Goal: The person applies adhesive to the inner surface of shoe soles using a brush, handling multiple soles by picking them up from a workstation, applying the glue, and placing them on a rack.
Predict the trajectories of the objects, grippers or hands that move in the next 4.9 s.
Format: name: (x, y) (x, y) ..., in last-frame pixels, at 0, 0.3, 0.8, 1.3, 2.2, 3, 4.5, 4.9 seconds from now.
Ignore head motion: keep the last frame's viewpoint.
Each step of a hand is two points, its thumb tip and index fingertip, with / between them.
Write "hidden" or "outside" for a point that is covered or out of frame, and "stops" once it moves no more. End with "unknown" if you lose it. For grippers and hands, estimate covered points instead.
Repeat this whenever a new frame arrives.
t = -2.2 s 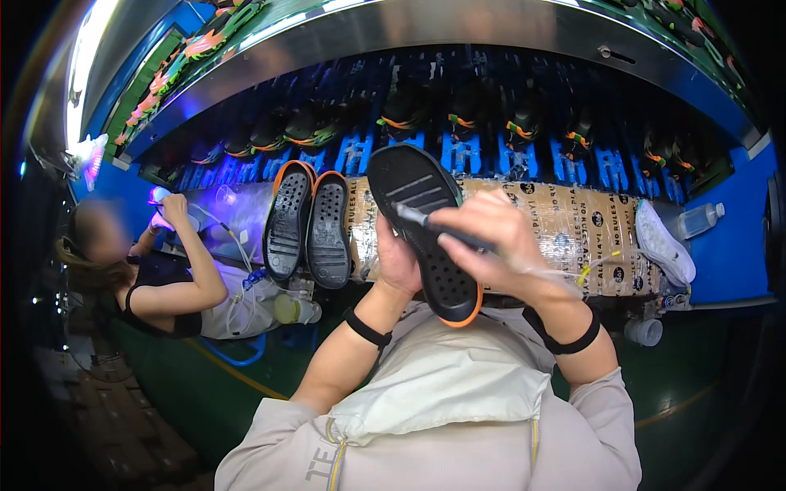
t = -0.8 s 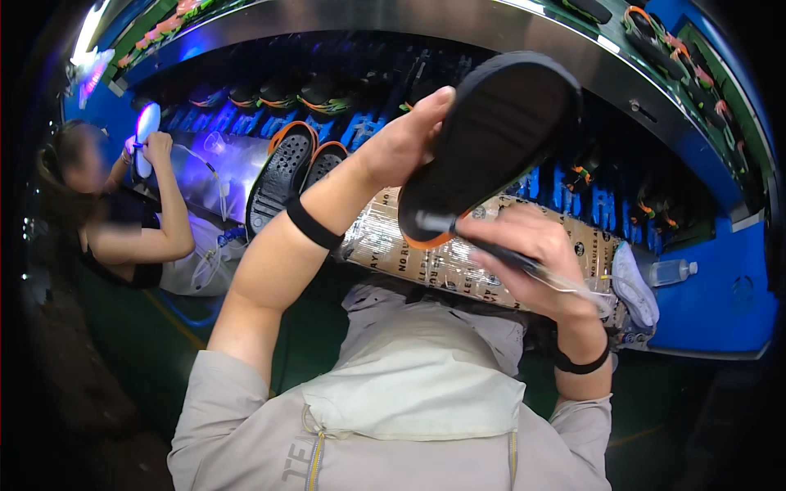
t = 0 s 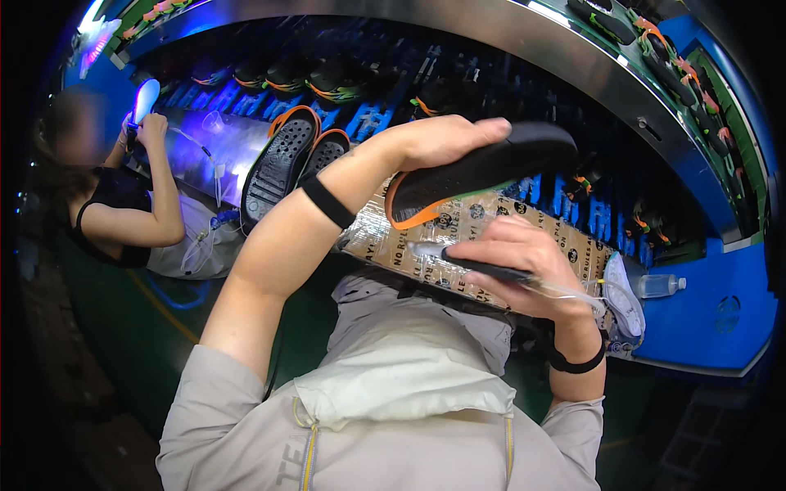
black shoe sole with orange and green rim: (479, 169) (396, 193) (429, 230) (437, 212) (438, 202) (413, 164) (515, 195) (513, 189)
glue brush with feed tube: (473, 263) (534, 238) (490, 215) (456, 279) (474, 200) (444, 269) (487, 274) (476, 308)
left hand: (503, 121)/(491, 161) (338, 162)/(401, 170) (403, 224)/(446, 232) (406, 207)/(458, 212) (397, 196)/(452, 191) (366, 165)/(449, 165) (483, 161)/(500, 183) (445, 154)/(477, 167)
right hand: (471, 275)/(460, 251) (529, 240)/(529, 222) (481, 212)/(480, 206) (445, 274)/(448, 265) (459, 210)/(465, 184) (443, 268)/(437, 247) (476, 301)/(465, 276) (470, 313)/(459, 288)

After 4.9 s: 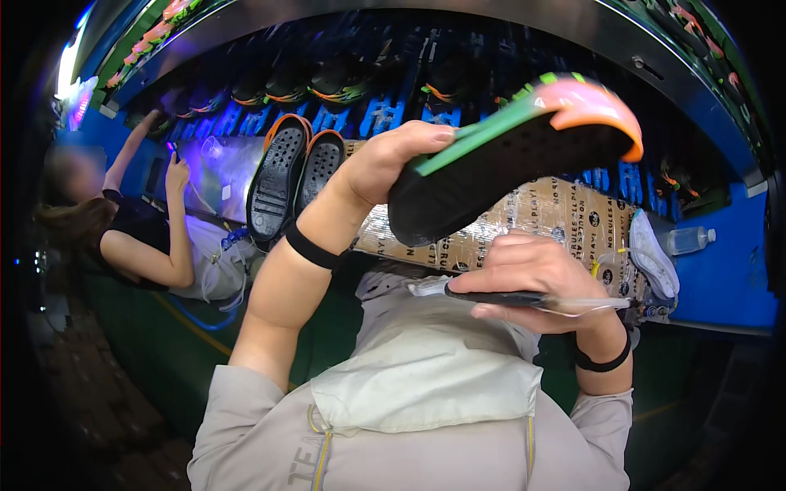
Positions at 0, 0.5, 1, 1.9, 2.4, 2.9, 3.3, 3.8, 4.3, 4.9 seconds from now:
black shoe sole with orange and green rim: (510, 157) (479, 123) (493, 179) (479, 206) (468, 209) (447, 206) (350, 194) (342, 188) (333, 203) (333, 203)
glue brush with feed tube: (481, 296) (481, 259) (491, 274) (579, 177) (509, 201) (480, 249) (492, 237) (521, 240) (540, 231) (549, 233)
left hand: (426, 133)/(467, 140) (391, 116)/(492, 127) (447, 144)/(481, 158) (439, 177)/(482, 195) (430, 189)/(478, 199) (409, 193)/(451, 198) (319, 167)/(336, 168) (368, 218)/(344, 178) (332, 17)/outside outside
right hand: (477, 302)/(458, 276) (461, 287)/(452, 250) (486, 287)/(471, 259) (565, 186)/(568, 163) (499, 223)/(497, 191) (480, 248)/(474, 222) (488, 248)/(487, 223) (520, 250)/(520, 226) (535, 241)/(537, 219) (545, 245)/(549, 223)

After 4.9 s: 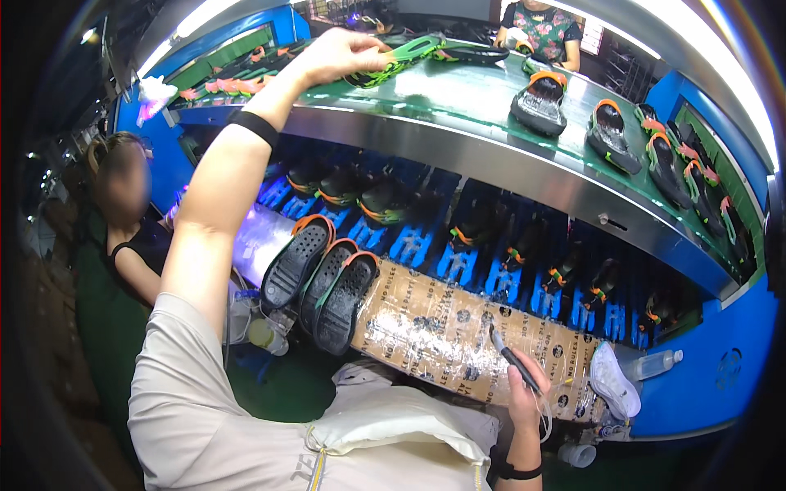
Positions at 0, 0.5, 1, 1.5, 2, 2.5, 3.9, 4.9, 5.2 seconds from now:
glue brush with feed tube: (513, 360) (510, 357) (542, 353) (474, 318) (449, 351) (453, 339) (446, 417) (474, 366) (489, 369)
black shoe sole with orange and green rim: (393, 61) (412, 82) (444, 266) (429, 326) (427, 323) (432, 345) (396, 295) (503, 321) (461, 282)
left hand: (383, 52)/(378, 51) (396, 96)/(390, 63) (434, 280)/(453, 264) (393, 288)/(445, 295) (398, 289)/(444, 295) (411, 306)/(455, 313) (344, 271)/(440, 280) (538, 288)/(511, 312) (444, 240)/(475, 262)
right hand: (509, 369)/(515, 351) (503, 360)/(507, 345) (541, 357)/(540, 343) (467, 317)/(466, 304) (443, 356)/(444, 343) (452, 342)/(454, 323) (435, 415)/(432, 397) (469, 383)/(452, 365) (487, 379)/(480, 362)

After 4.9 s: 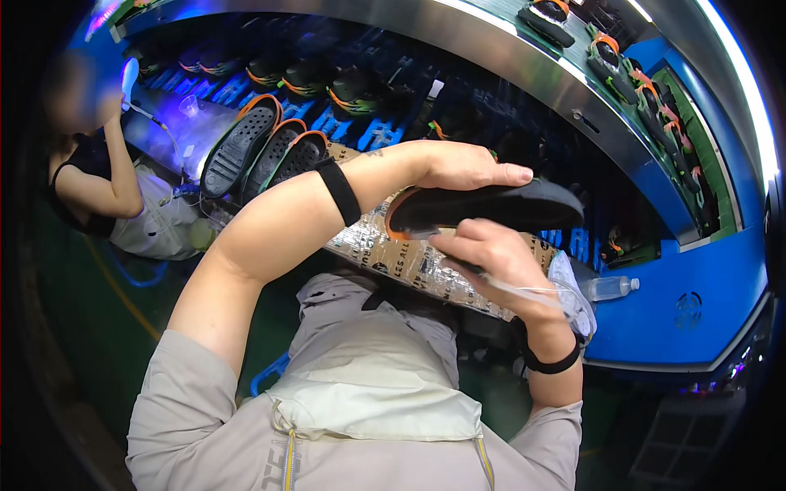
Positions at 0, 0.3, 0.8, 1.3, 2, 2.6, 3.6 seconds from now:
glue brush with feed tube: (457, 254) (473, 259) (467, 252) (426, 258) (455, 212) (435, 225) (415, 312)
black shoe sole with orange and green rim: (485, 210) (438, 166) (378, 252) (408, 230) (403, 228) (395, 211) (379, 165)
left hand: (529, 174)/(491, 203) (426, 116)/(453, 148) (350, 236)/(390, 251) (376, 230)/(417, 233) (367, 218)/(417, 215) (363, 204)/(414, 201) (326, 160)/(414, 168)
right hand: (450, 275)/(433, 251) (469, 271)/(463, 249) (462, 251)/(460, 241) (418, 258)/(421, 243) (437, 217)/(447, 195) (421, 236)/(425, 215) (409, 309)/(399, 286)

